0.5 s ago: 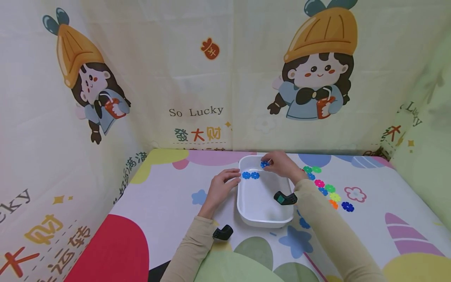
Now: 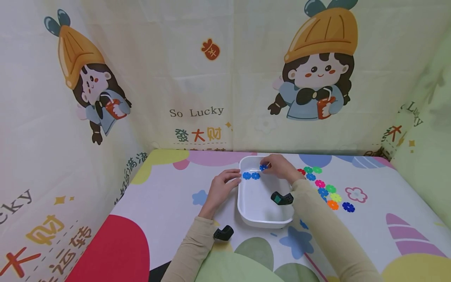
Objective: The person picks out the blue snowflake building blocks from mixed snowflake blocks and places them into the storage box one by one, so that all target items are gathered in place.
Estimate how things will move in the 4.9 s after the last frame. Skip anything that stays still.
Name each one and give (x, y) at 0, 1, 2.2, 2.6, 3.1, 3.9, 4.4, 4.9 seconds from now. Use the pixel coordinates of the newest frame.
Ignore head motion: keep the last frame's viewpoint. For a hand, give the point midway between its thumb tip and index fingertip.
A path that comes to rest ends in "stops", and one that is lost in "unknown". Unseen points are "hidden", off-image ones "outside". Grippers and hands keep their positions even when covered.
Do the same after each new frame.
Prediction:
right hand: (262, 170) (263, 175) (263, 177) (263, 177) (262, 178) (273, 165) (299, 175) (318, 188)

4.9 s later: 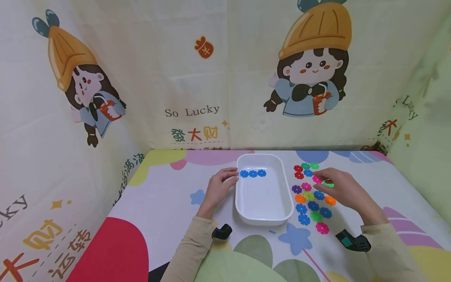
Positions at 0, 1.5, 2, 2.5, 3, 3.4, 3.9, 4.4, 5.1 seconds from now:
blue snowflake block: (326, 212) (326, 212) (326, 212) (325, 212) (324, 211) (324, 212) (326, 213) (328, 208) (307, 187)
right hand: (315, 184) (331, 214) (329, 217) (325, 217) (326, 217) (325, 218) (326, 219) (327, 215) (308, 192)

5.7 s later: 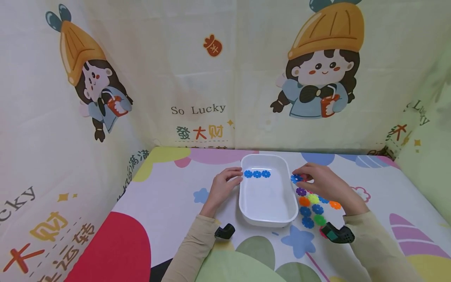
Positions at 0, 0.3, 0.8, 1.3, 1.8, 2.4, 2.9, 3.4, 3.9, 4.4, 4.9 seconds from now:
blue snowflake block: (296, 179) (287, 174) (270, 169) (259, 170) (255, 177) (250, 180) stops
right hand: (296, 183) (287, 179) (270, 174) (259, 173) (253, 180) (248, 183) stops

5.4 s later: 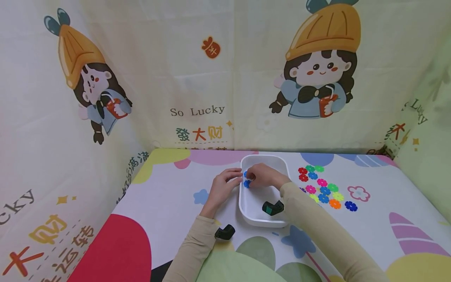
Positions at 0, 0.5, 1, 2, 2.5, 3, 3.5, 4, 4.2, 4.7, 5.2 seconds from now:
right hand: (247, 184) (251, 179) (264, 174) (318, 190) (322, 205) (322, 210) (319, 213) (317, 212) stops

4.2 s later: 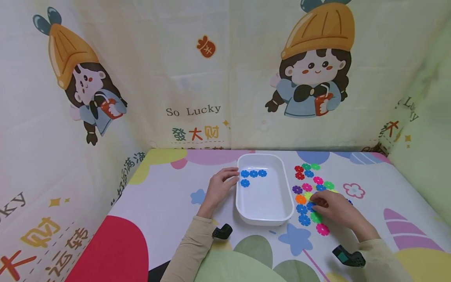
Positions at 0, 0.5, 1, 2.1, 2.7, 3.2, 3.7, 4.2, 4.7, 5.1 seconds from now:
blue snowflake block: (311, 206) (311, 204) (312, 203) (315, 201) (312, 194) (302, 183) (283, 169) (267, 164) (259, 166) (255, 170)
right hand: (312, 209) (312, 207) (314, 207) (315, 206) (311, 199) (302, 188) (283, 173) (266, 167) (258, 169) (254, 172)

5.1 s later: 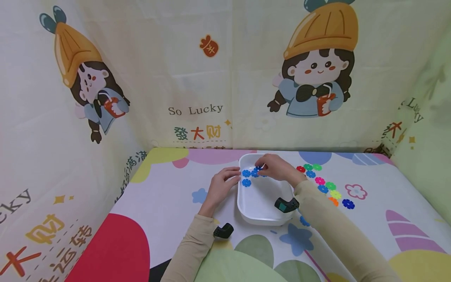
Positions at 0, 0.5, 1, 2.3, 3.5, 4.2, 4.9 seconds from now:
blue snowflake block: (257, 169) (257, 175) (257, 180) stops
right hand: (256, 171) (256, 178) (255, 183) (256, 184) (255, 184) (259, 180) (296, 176)

